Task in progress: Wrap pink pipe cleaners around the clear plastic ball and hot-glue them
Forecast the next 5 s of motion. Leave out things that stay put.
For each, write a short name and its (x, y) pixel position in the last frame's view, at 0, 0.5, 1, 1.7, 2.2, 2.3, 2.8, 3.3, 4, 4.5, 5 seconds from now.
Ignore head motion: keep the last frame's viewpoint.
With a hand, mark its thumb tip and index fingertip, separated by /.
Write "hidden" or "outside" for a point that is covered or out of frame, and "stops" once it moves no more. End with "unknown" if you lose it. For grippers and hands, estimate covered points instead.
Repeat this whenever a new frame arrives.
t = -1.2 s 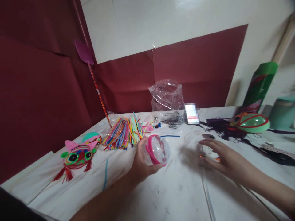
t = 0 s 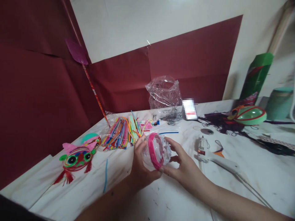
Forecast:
left hand: (161, 167)/(146, 143) (164, 167)/(147, 141) (162, 165)/(147, 140) (159, 160)/(146, 140) (158, 160)/(147, 140) (157, 160)/(148, 140) (155, 155)/(148, 141) (158, 161)/(150, 141) (158, 164)/(155, 144) (159, 163)/(156, 144) (160, 165)/(156, 144)
right hand: (161, 164)/(163, 140) (160, 163)/(165, 138) (162, 162)/(165, 139) (162, 159)/(165, 142) (162, 159)/(164, 143) (162, 160)/(164, 143) (162, 162)/(163, 143) (161, 161)/(163, 146) (161, 161)/(165, 147) (167, 158)/(166, 158) (166, 155)/(167, 144)

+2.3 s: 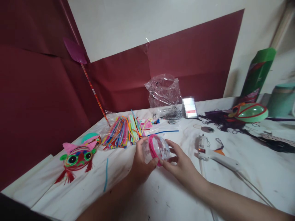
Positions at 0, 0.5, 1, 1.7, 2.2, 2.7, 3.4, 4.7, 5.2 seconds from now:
left hand: (157, 158)/(147, 139) (155, 154)/(147, 140) (158, 160)/(149, 140) (158, 163)/(155, 143) (159, 161)/(155, 143) (160, 163)/(156, 142) (162, 161)/(153, 142) (166, 164)/(154, 141) (166, 167)/(155, 141)
right hand: (161, 158)/(164, 141) (161, 161)/(163, 142) (161, 160)/(162, 144) (161, 159)/(164, 146) (166, 157)/(166, 156) (166, 153)/(166, 143) (165, 157)/(165, 150) (167, 160)/(165, 146) (165, 161)/(165, 148)

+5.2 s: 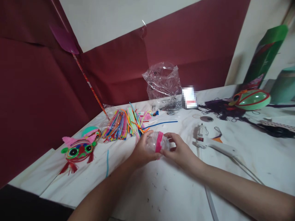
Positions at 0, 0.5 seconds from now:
clear plastic ball with pink pipe cleaner band: (158, 142) (152, 138)
left hand: (164, 156)/(152, 132) (145, 133)/(149, 127)
right hand: (163, 150)/(163, 138) (186, 114)/(185, 112)

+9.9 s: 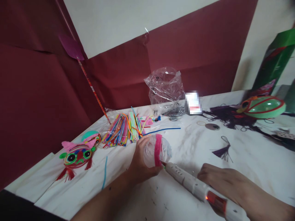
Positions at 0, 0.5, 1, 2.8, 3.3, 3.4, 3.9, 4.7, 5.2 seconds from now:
white hot glue gun: (204, 192) (204, 191) (204, 191) (205, 190) (205, 190) (210, 169) (206, 156) (214, 170) (214, 170)
left hand: (162, 167)/(149, 139) (161, 167)/(149, 139) (160, 166)/(149, 139) (161, 167)/(149, 139) (161, 167)/(149, 139) (161, 166)/(148, 138) (156, 161)/(146, 137) (160, 168)/(147, 140) (163, 166)/(150, 141)
right hand: (206, 190)/(208, 200) (205, 187)/(208, 200) (205, 191)/(207, 200) (206, 188)/(206, 196) (208, 188)/(204, 192) (210, 170)/(206, 174) (216, 160)/(213, 163) (160, 160)/(167, 139) (164, 160)/(168, 141)

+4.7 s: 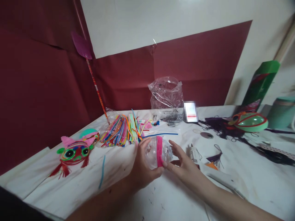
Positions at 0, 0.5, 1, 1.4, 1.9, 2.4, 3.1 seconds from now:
clear plastic ball with pink pipe cleaner band: (159, 153) (160, 153) (161, 153) (161, 153) (162, 154) (158, 151) (152, 148)
right hand: (162, 159)/(168, 141) (165, 160)/(168, 144) (165, 160)/(167, 144) (166, 159)/(167, 143) (169, 164)/(166, 145) (168, 158)/(166, 146) (174, 149)/(179, 160)

